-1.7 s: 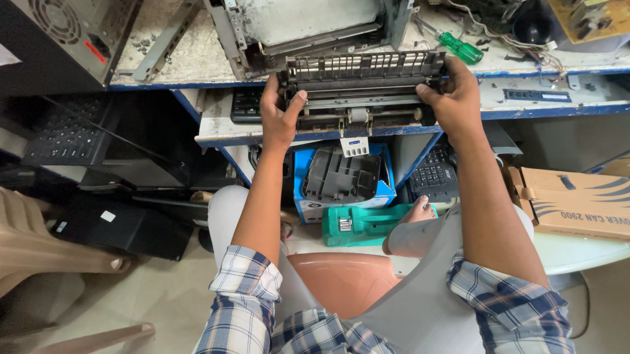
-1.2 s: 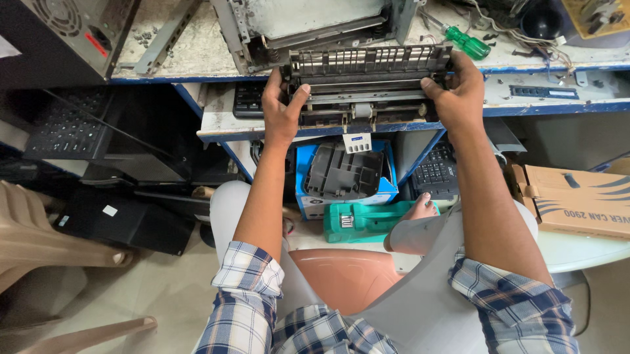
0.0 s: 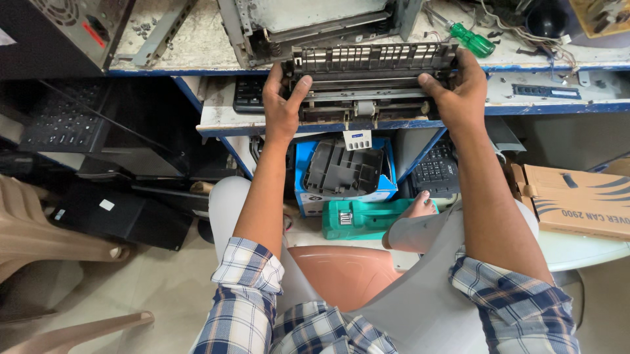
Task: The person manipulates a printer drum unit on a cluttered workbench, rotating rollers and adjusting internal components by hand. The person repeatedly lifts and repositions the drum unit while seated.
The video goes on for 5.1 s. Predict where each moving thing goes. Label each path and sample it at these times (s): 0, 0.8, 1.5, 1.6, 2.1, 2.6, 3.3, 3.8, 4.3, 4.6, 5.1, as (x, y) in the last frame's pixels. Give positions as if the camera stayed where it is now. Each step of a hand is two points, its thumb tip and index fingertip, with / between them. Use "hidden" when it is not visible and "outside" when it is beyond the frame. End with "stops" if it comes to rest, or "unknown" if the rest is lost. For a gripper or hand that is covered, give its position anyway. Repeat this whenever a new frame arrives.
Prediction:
left hand: (308, 79)/(300, 55) (311, 78)/(303, 59) (316, 86)/(303, 60) (317, 88)/(303, 60) (317, 87)/(305, 63) (297, 76)/(296, 61) (293, 70)/(303, 70) (295, 70)/(304, 60) (291, 74)/(281, 60) (292, 72)/(293, 59) (290, 72)/(286, 58)
right hand: (421, 77)/(444, 52) (422, 69)/(438, 60) (419, 81)/(440, 57) (419, 81)/(441, 57) (420, 80)/(440, 57) (446, 70)/(450, 50) (458, 70)/(457, 50) (456, 71)/(453, 52) (455, 72)/(454, 51) (466, 69)/(478, 50) (425, 79)/(421, 68)

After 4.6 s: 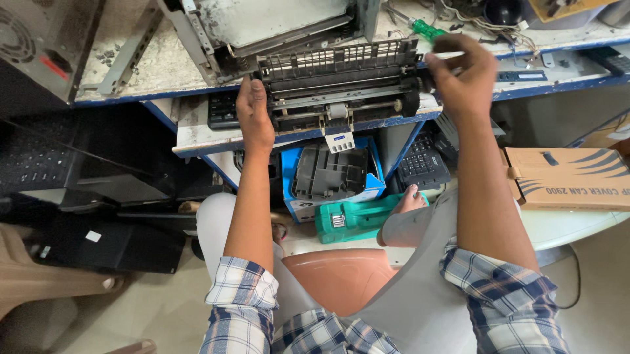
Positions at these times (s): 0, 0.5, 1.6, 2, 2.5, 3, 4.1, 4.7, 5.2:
left hand: (257, 83)/(259, 69) (255, 83)/(252, 69) (259, 82)/(270, 83) (261, 81)/(272, 78) (260, 82)/(270, 78) (261, 81)/(272, 85) (261, 84)/(272, 86) (261, 85)/(271, 91) (259, 83)/(269, 79)
right hand: (426, 61)/(435, 42) (386, 75)/(380, 66) (390, 72)/(388, 57) (391, 79)/(377, 57) (415, 66)/(412, 47) (388, 70)/(387, 55) (440, 60)/(439, 45) (417, 69)/(421, 42) (416, 72)/(418, 43)

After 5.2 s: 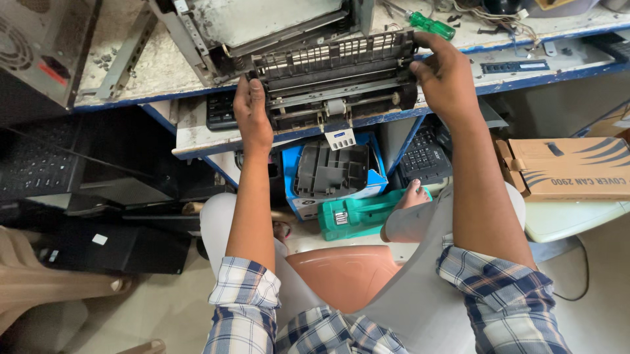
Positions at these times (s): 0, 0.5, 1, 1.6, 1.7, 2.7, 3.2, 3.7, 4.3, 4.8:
left hand: (255, 82)/(265, 77) (251, 86)/(254, 66) (250, 85)/(257, 64) (252, 83)/(262, 71) (253, 82)/(264, 75) (251, 82)/(256, 71) (252, 85)/(257, 67) (252, 85)/(253, 70) (251, 87)/(257, 68) (248, 87)/(257, 65)

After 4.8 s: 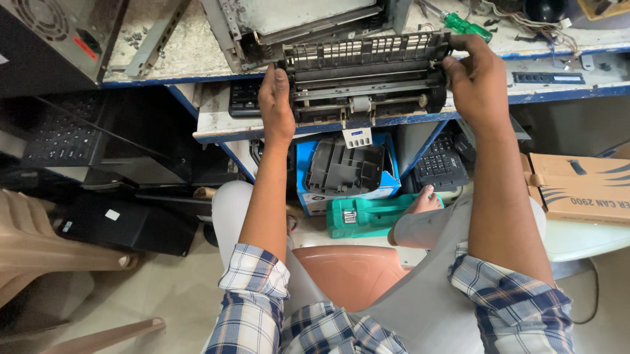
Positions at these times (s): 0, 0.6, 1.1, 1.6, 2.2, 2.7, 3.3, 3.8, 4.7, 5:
left hand: (279, 72)/(288, 52) (281, 72)/(285, 51) (282, 72)/(281, 59) (284, 71)/(287, 55) (302, 82)/(298, 64) (303, 84)/(296, 63) (304, 84)/(299, 68) (303, 83)/(299, 68) (301, 77)/(299, 62) (300, 77)/(299, 64)
right hand: (447, 62)/(450, 43) (448, 61)/(451, 40) (448, 63)/(452, 42) (422, 60)/(455, 46) (422, 75)/(452, 47) (420, 73)/(452, 48) (420, 73)/(451, 50) (420, 73)/(452, 49) (425, 70)/(452, 48) (427, 67)/(450, 45)

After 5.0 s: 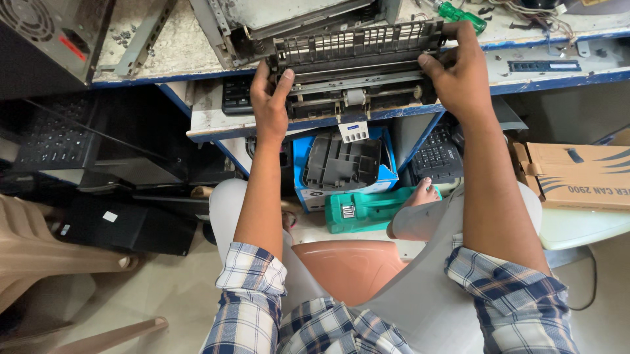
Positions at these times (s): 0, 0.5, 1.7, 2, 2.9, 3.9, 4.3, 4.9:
left hand: (290, 72)/(290, 59) (286, 74)/(286, 56) (287, 75)/(289, 64) (287, 74)/(288, 63) (276, 72)/(285, 56) (273, 73)/(283, 58) (278, 68)/(285, 49) (275, 70)/(284, 48)
right hand: (420, 58)/(442, 35) (422, 60)/(443, 38) (421, 59)/(443, 37) (423, 60)/(441, 38) (414, 107)/(447, 32) (423, 98)/(448, 41) (447, 79)/(445, 62) (445, 65)/(435, 72)

